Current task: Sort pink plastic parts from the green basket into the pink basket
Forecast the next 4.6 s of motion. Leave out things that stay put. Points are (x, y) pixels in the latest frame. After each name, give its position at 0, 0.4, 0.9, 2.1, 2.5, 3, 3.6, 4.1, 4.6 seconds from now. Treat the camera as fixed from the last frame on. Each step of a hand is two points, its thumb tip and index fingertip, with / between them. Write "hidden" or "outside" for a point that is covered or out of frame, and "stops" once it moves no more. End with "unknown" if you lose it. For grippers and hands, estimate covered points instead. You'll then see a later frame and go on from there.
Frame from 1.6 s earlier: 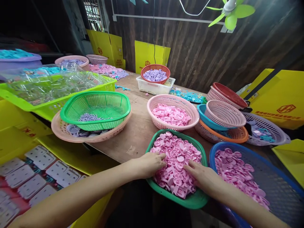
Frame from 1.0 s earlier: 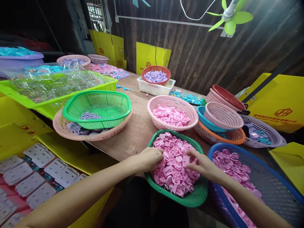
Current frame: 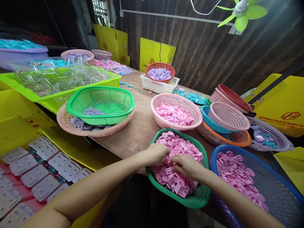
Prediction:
pink rectangular plastic part: (188, 155) (185, 155) (180, 155) hidden hidden hidden hidden hidden hidden
left hand: (166, 159)/(168, 157) (172, 145)/(167, 147) (178, 152)/(175, 154) (159, 158)/(159, 156) (164, 157)/(167, 151) (167, 144)/(167, 142) (178, 173)/(183, 170) (163, 137)/(165, 136) (164, 138)/(164, 138)
right hand: (175, 168)/(173, 168) (178, 174)/(173, 167) (182, 155)/(180, 155) (184, 126)/(184, 125) (173, 162)/(171, 163) (180, 150)/(179, 150) (185, 141)/(182, 134) (175, 147)/(173, 148) (175, 151)/(170, 150)

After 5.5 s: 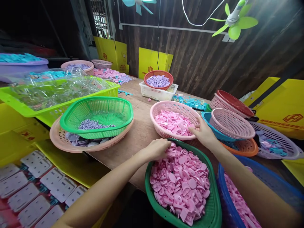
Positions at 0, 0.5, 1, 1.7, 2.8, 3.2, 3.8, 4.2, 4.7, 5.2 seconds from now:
left hand: (167, 154)/(169, 150) (175, 124)/(173, 118) (162, 162)/(161, 163) (170, 129)/(177, 127) (171, 161)/(173, 149) (175, 190)/(179, 185) (166, 160)/(171, 156) (168, 158)/(170, 158) (169, 161)/(172, 157) (165, 147)/(169, 151)
right hand: (188, 130)/(188, 123) (175, 164)/(171, 166) (184, 153)/(185, 155) (162, 166)/(159, 162) (176, 155)/(173, 147) (186, 169)/(183, 173) (175, 150)/(172, 146) (179, 156)/(177, 155) (182, 152)/(180, 151) (176, 147)/(181, 159)

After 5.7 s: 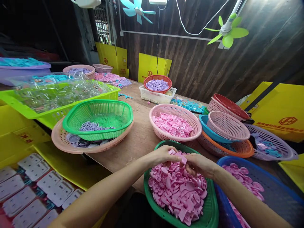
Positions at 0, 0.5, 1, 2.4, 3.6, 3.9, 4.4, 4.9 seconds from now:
pink rectangular plastic part: hidden hidden hidden hidden hidden hidden (197, 184) (206, 169)
left hand: (182, 160)/(181, 157) (171, 133)/(171, 125) (169, 164)/(170, 163) (172, 170)/(179, 161) (167, 139)/(170, 147) (170, 158)/(171, 157) (162, 158)/(165, 157) (180, 204)/(184, 198)
right hand: (183, 155)/(184, 167) (198, 160)/(194, 156) (200, 199)/(194, 188) (192, 215)/(190, 204) (199, 175)/(196, 171) (198, 217)/(191, 213) (195, 190)/(194, 186) (200, 169)/(200, 171)

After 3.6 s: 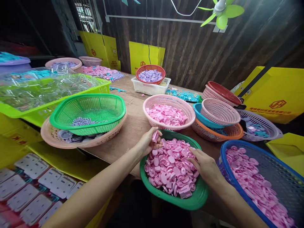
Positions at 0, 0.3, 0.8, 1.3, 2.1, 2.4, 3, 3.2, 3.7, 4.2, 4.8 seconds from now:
pink rectangular plastic part: hidden hidden (188, 167) (197, 153) (203, 152) (198, 153) (190, 150) (184, 124) hidden hidden hidden
pink rectangular plastic part: hidden hidden hidden hidden hidden hidden (164, 146) (170, 119) hidden hidden hidden
left hand: (159, 128)/(162, 136) (164, 146)/(165, 145) (156, 147)/(159, 146) (172, 184)/(177, 179) (160, 150)/(160, 152) (160, 152)/(161, 152) (162, 144)/(167, 145) (170, 118)/(173, 118) (185, 176)/(191, 166) (162, 160)/(164, 159) (166, 184)/(169, 176)
right hand: (190, 159)/(187, 155) (189, 193)/(183, 191) (186, 171)/(186, 169) (192, 153)/(192, 155) (197, 150)/(198, 144) (197, 149)/(191, 148) (191, 148)/(191, 154) (187, 122)/(186, 121) (192, 145)/(187, 141) (188, 160)/(182, 155) (188, 181)/(186, 175)

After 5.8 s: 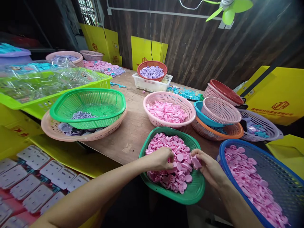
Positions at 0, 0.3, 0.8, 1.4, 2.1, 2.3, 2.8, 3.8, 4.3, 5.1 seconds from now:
pink rectangular plastic part: (196, 163) (187, 163) (183, 131) hidden hidden hidden hidden hidden hidden hidden
left hand: (172, 166)/(172, 164) (173, 158)/(173, 156) (171, 118)/(170, 115) (153, 171)/(157, 166) (162, 177)/(165, 174) (153, 157)/(153, 157) (157, 157)/(156, 157) (165, 142)/(165, 141) (162, 145)/(164, 145) (159, 170)/(158, 166)
right hand: (196, 154)/(192, 156) (179, 162)/(180, 161) (182, 123)/(178, 125) (174, 172)/(177, 176) (189, 151)/(186, 151) (183, 154)/(184, 160) (182, 169)/(176, 173) (171, 175)/(165, 181) (155, 165)/(155, 164) (181, 158)/(176, 158)

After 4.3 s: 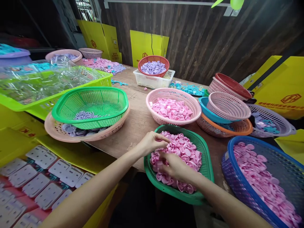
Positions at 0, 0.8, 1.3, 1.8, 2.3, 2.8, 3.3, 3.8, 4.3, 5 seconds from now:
bunch of pink rectangular parts: hidden hidden hidden hidden hidden hidden (196, 158) (194, 159) (190, 111) hidden
left hand: (168, 144)/(170, 144) (165, 169)/(164, 165) (163, 165)/(163, 164) (171, 154)/(173, 151) (175, 152)/(172, 151) (178, 151)/(178, 151) (178, 110)/(174, 97) (173, 143)/(176, 140) (167, 139)/(171, 128) (165, 163)/(171, 163)
right hand: (161, 165)/(160, 163) (188, 157)/(183, 156) (186, 160)/(182, 155) (178, 161)/(174, 156) (181, 154)/(179, 153) (181, 153)/(180, 156) (193, 145)/(185, 148) (193, 145)/(187, 151) (193, 99)/(187, 101) (178, 166)/(171, 157)

